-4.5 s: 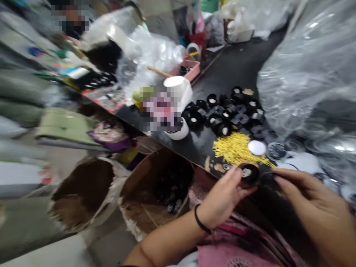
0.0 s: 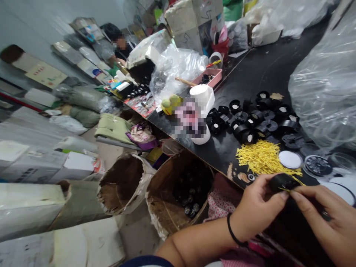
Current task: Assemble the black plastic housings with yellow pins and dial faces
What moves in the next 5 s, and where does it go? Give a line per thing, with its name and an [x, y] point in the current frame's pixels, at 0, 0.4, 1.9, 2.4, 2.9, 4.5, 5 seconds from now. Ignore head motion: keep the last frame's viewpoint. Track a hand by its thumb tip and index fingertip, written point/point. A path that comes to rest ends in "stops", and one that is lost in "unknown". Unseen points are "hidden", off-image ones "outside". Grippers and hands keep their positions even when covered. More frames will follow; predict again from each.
black round plastic housing: [284, 185] [281, 188] [280, 192] [285, 185] [283, 197] hidden hidden
black round plastic housing: hidden hidden hidden hidden hidden [249, 131] [263, 179]
black printed dial face: hidden hidden [282, 192] [285, 184] hidden hidden hidden
black printed dial face: hidden hidden hidden hidden hidden [314, 162] [301, 167]
yellow pin: [284, 189] [290, 190] [278, 188] [283, 181] hidden hidden hidden
left hand: [287, 191]/[284, 176] [283, 195]/[284, 184] [292, 191]/[292, 180] [272, 174]/[288, 181] [300, 207]/[297, 184] [249, 134]/[246, 128] [255, 168]/[261, 173]
right hand: [294, 193]/[290, 196] [293, 195]/[292, 205] unknown

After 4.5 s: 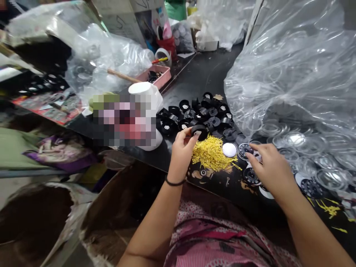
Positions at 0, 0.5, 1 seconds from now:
black round plastic housing: [199, 132] [211, 176] [206, 173]
black printed dial face: [246, 151] [238, 158] [228, 166]
left hand: [199, 135]/[197, 130] [203, 168]/[210, 170] [202, 167]/[218, 167]

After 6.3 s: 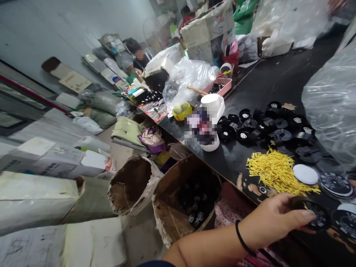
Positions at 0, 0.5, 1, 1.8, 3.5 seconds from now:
black round plastic housing: hidden hidden hidden [243, 136] [287, 198]
black printed dial face: [335, 184] [335, 184] [335, 184] [335, 184] [322, 197]
left hand: [322, 215]/[323, 201] [318, 213]/[319, 203] [322, 215]/[319, 201] [252, 154]/[249, 141] [268, 180]/[287, 183]

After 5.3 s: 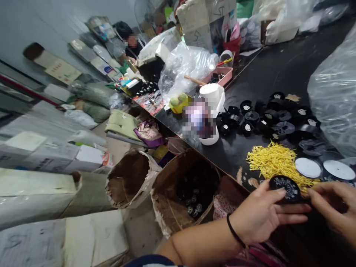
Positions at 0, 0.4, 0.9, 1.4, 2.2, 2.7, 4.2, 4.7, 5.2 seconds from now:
black round plastic housing: [284, 191] [291, 192] [292, 187] [308, 197] [303, 201] [311, 198] [321, 207] [251, 198] hidden
black printed dial face: [285, 188] [292, 190] [294, 187] [312, 196] hidden hidden [323, 207] hidden hidden
yellow pin: hidden hidden [293, 193] [306, 201] [304, 200] hidden hidden hidden hidden
clear round cover: hidden hidden hidden hidden hidden hidden [325, 207] [250, 195] hidden
left hand: [291, 193]/[293, 185] [296, 191]/[295, 186] [299, 194]/[297, 179] [311, 205]/[308, 193] [313, 214]/[306, 190] [311, 209]/[311, 190] [337, 210]/[332, 196] [253, 204]/[255, 190] [284, 144]/[285, 123]
right hand: [309, 195]/[313, 198] [307, 203]/[309, 203] [313, 203]/[310, 204] [320, 205]/[318, 212] [311, 223]/[305, 206] [327, 215]/[315, 211] unknown

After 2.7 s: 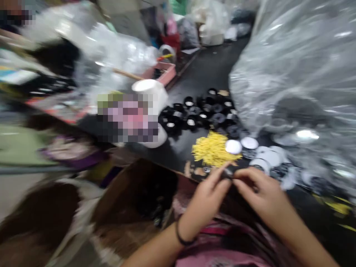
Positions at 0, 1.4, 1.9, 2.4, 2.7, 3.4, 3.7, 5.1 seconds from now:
black round plastic housing: [229, 173] [234, 177] [194, 190] hidden hidden hidden hidden hidden
black round plastic housing: hidden hidden hidden hidden [208, 119] [214, 173] [212, 164] [229, 183]
white-backed dial face: [233, 146] [233, 146] [233, 146] [233, 146] [233, 146] [240, 150] hidden [231, 184]
clear round cover: hidden [237, 176] [194, 187] hidden hidden hidden hidden hidden
left hand: [230, 181]/[231, 166] [239, 176]/[242, 166] [196, 194]/[198, 180] [217, 133]/[214, 115] [212, 128]/[208, 112] [204, 163]/[217, 165] [199, 157]/[215, 154] [229, 183]/[230, 173]

